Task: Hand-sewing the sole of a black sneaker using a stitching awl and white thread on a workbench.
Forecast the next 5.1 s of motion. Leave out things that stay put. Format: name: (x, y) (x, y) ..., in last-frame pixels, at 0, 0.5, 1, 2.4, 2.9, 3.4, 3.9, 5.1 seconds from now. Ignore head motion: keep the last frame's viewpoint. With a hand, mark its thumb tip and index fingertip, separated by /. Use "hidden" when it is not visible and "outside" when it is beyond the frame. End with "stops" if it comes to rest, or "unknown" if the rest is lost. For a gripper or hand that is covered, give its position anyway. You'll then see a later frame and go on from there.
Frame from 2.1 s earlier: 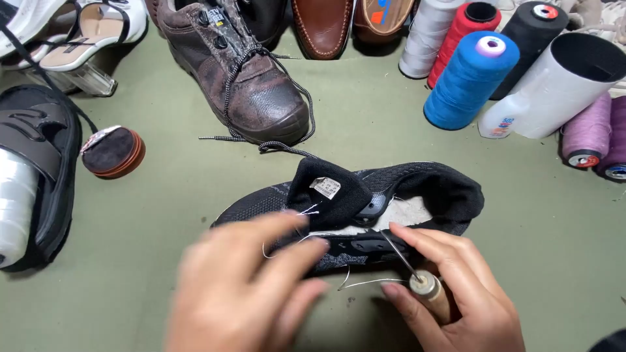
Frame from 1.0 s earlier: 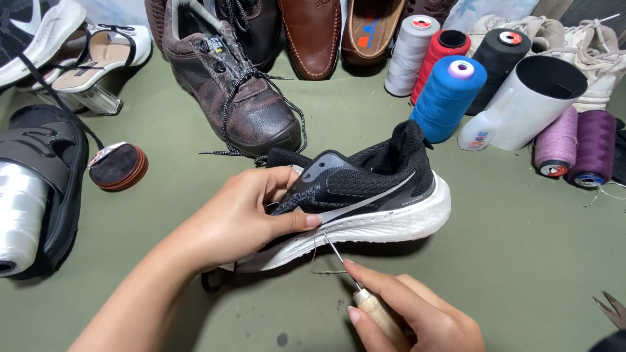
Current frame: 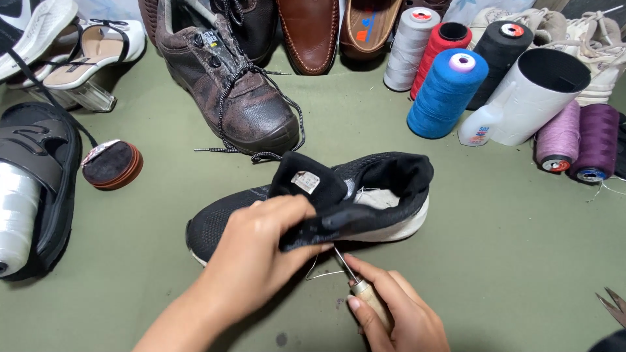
black sneaker with white sole: (321, 210) (331, 203) (362, 228) (393, 212) (389, 231) (390, 233) (375, 229) (376, 232)
white sewing thread strand: (311, 274) (309, 237) (324, 260) (330, 230) (343, 253) (339, 239) (338, 232) (343, 234)
left hand: (330, 244)/(307, 237) (319, 251)/(303, 263) (338, 291)/(332, 277) (311, 241)/(319, 216) (345, 259)/(324, 261) (340, 233)/(331, 250) (339, 225)/(331, 240) (339, 229)/(331, 241)
right hand: (357, 299)/(347, 257) (369, 296)/(354, 268) (412, 302)/(414, 291) (453, 290)/(444, 254) (435, 302)/(428, 271) (435, 307)/(432, 278) (426, 282)/(423, 269) (426, 300)/(421, 281)

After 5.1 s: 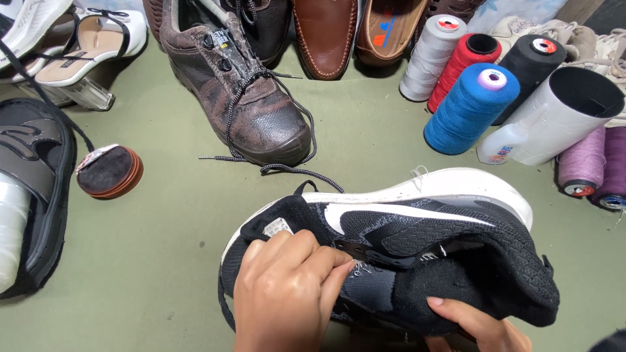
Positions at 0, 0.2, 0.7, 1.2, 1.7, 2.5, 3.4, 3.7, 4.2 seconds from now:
black sneaker with white sole: (386, 254) (387, 255) (385, 254) (369, 230) (367, 232) (364, 228) (364, 231) stops
wooden-handled stitching awl: hidden hidden hidden (422, 297) (457, 334) (419, 301) (419, 301) (419, 301) (409, 298)
white sewing thread strand: (359, 266) (360, 266) (362, 266) (390, 303) (362, 286) (360, 291) (368, 280) (382, 278) (385, 287)
left hand: (350, 254)/(341, 265) (349, 253)/(341, 265) (352, 250)/(343, 266) (355, 236)/(345, 239) (355, 236)/(344, 237) (347, 233)/(344, 237) (345, 231)/(343, 240) (341, 234)/(342, 242) (336, 236)/(340, 245)
right hand: (434, 324)/(431, 306) (436, 321)/(428, 307) (436, 310)/(431, 305) (397, 296)/(445, 251) (362, 281)/(386, 301) (388, 317)/(385, 299) (374, 294)/(350, 303) (394, 296)/(372, 309) (409, 299)/(434, 270)

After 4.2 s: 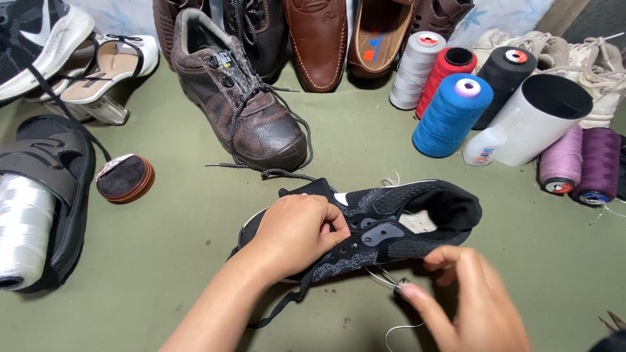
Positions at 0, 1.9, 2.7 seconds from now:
black sneaker with white sole: (362, 230) (370, 276) (349, 283)
white sewing thread strand: (383, 280) (352, 293) (360, 288)
left hand: (337, 233)/(341, 241) (339, 276)/(331, 293) (356, 277)/(342, 288)

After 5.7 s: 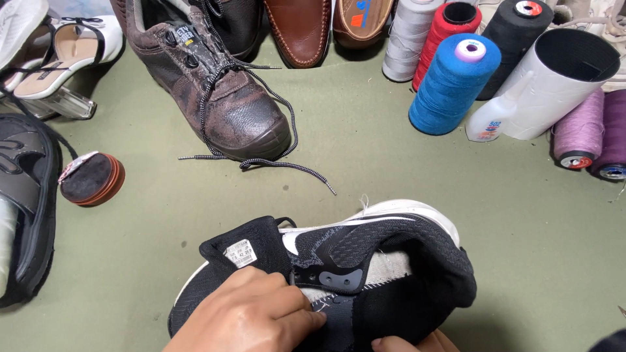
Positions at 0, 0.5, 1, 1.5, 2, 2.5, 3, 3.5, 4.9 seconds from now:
black sneaker with white sole: (333, 284) (321, 274) (314, 272) (321, 280) (326, 269) (343, 209) (350, 216) (352, 219) (365, 247)
wooden-handled stitching awl: hidden hidden (378, 326) (385, 313) (391, 302) (397, 292) (381, 296) (387, 323) (426, 301)
white sewing thread strand: (323, 305) (321, 296) (316, 298) (312, 305) (314, 292) (368, 268) (377, 291) (380, 300) (366, 298)
left hand: (309, 323)/(324, 312) (303, 330)/(321, 316) (294, 324)/(310, 311) (303, 310)/(322, 321) (311, 285)/(298, 330) (346, 248)/(318, 252) (347, 260)/(316, 261) (342, 255)/(300, 264) (338, 272)/(341, 246)

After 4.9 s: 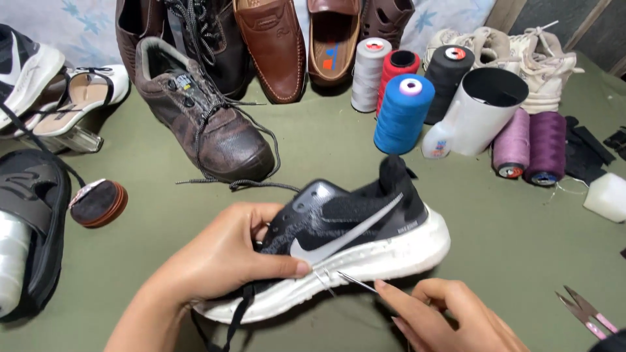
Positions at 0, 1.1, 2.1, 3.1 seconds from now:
black sneaker with white sole: (333, 249) (326, 232) (326, 232) (324, 225)
wooden-handled stitching awl: (389, 296) (381, 286) (377, 306) (368, 305)
white sewing thread strand: (325, 281) (314, 251) stops
left hand: (310, 271)/(313, 249) (310, 258)/(316, 238) (312, 257)/(314, 238) (312, 250)/(312, 233)
right hand: (415, 320)/(382, 276) (380, 294)/(366, 283) (369, 321)/(368, 295) (369, 312)/(358, 299)

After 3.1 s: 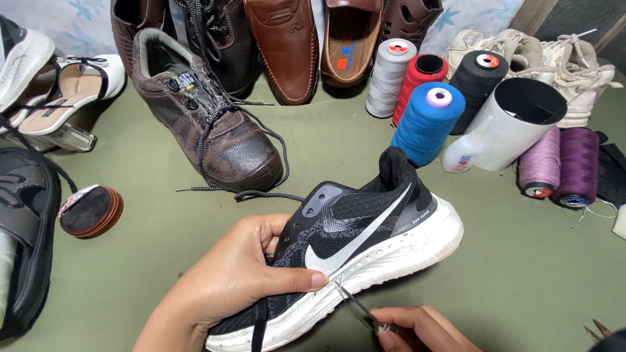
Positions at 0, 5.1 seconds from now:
wooden-handled stitching awl: (381, 330) (401, 341)
right hand: (382, 337)/(370, 321) (423, 341)/(402, 324)

